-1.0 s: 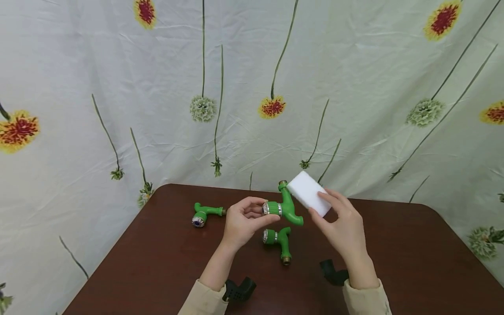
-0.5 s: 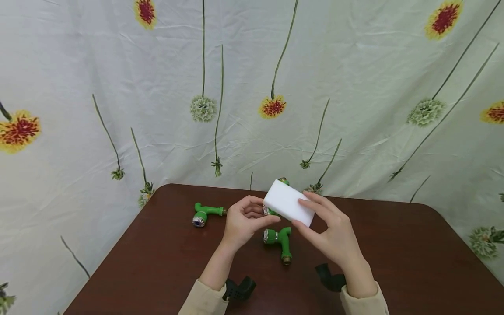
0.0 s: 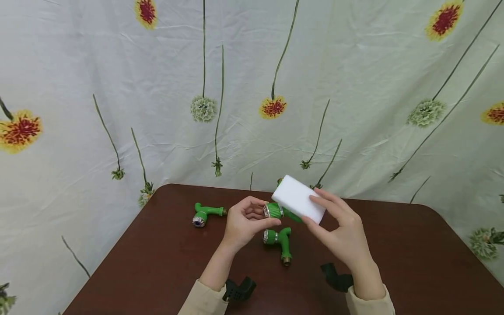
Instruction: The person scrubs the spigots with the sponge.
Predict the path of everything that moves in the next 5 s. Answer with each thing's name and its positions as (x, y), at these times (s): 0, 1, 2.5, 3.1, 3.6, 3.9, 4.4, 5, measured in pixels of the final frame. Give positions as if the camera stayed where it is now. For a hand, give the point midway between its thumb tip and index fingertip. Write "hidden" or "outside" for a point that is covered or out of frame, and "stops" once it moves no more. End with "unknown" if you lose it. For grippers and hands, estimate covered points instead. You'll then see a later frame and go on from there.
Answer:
white sponge: (299, 199) (325, 189) (320, 189) stops
green spigot: (281, 210) (277, 199) (261, 218) (259, 221) stops
left hand: (263, 214) (255, 206) (243, 221) (241, 222) (229, 212) (211, 204) (192, 206) (191, 216)
right hand: (298, 209) (320, 198) (316, 200) stops

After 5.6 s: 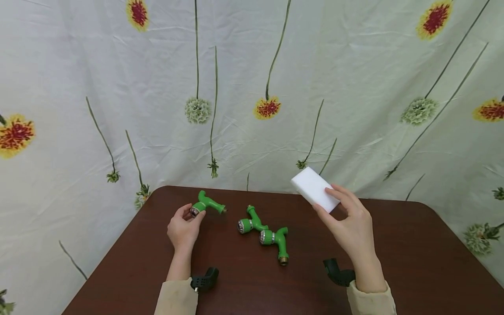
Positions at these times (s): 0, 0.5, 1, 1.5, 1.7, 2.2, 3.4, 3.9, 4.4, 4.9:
white sponge: (315, 190) (313, 190) (304, 193) (300, 195) (319, 190) (298, 196) (297, 197) (300, 198) (299, 199) (293, 198)
green spigot: (206, 203) (237, 193) (271, 201) (278, 204) (278, 203) (274, 202) (268, 197) (271, 196) (269, 197) (269, 201)
left hand: (188, 207) (217, 196) (249, 202) (255, 205) (254, 204) (253, 203) (246, 200) (247, 200) (251, 204) (254, 206)
right hand: (310, 200) (308, 201) (299, 204) (295, 204) (310, 199) (293, 206) stops

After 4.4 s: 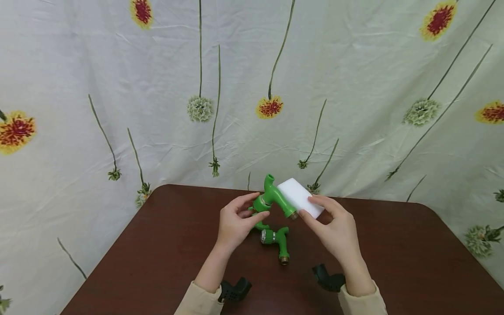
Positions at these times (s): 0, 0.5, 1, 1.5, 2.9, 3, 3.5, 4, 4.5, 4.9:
white sponge: (301, 199) (296, 198) (298, 199) (301, 197) (307, 198) (313, 194) (310, 194) (309, 192) stops
right hand: (295, 206) (293, 206) (296, 206) (299, 204) (304, 207) (308, 204) (304, 204) (304, 203) (301, 203) (299, 202)

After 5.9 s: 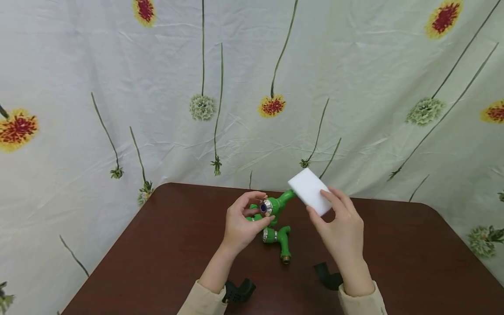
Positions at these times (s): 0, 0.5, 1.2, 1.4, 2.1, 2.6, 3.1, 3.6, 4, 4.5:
white sponge: (310, 192) (306, 194) (306, 191) (298, 198) (311, 196) (294, 204) (295, 199) (293, 201) (314, 196) (308, 197)
green spigot: (276, 204) (275, 205) (275, 206) (275, 209) (273, 209) (267, 207) (271, 208) (270, 209) (270, 207) (271, 213)
right hand: (304, 201) (299, 204) (301, 202) (296, 207) (306, 204) (292, 215) (294, 210) (293, 212) (308, 205) (306, 207)

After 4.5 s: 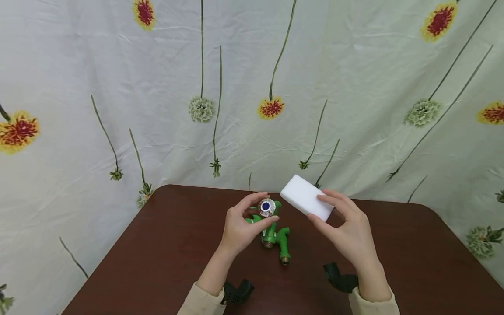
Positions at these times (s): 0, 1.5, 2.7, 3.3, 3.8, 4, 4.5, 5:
white sponge: (306, 198) (304, 199) (311, 189) (297, 195) (288, 202) (296, 198) stops
right hand: (304, 208) (301, 210) (304, 201) (293, 207) stops

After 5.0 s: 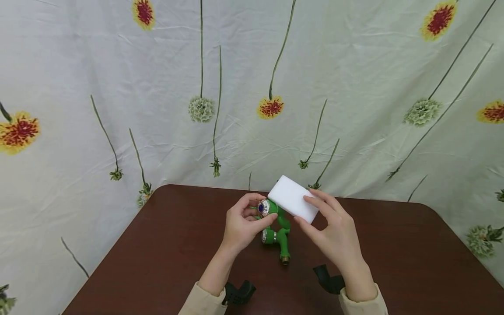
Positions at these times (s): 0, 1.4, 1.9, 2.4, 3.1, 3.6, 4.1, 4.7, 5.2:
white sponge: (293, 199) (287, 205) (321, 190) (289, 202) (286, 206) (320, 185) (327, 185) (325, 191) (319, 204)
green spigot: (272, 210) (277, 216) (285, 206) (276, 214) (283, 202) (281, 203) (264, 193) (246, 191) (235, 199)
left hand: (260, 208) (264, 215) (264, 214) (263, 215) (263, 215) (259, 210) (245, 199) (229, 197) (219, 206)
right hand: (291, 210) (288, 214) (314, 198) (288, 212) (286, 216) (314, 196) (323, 192) (320, 197) (315, 208)

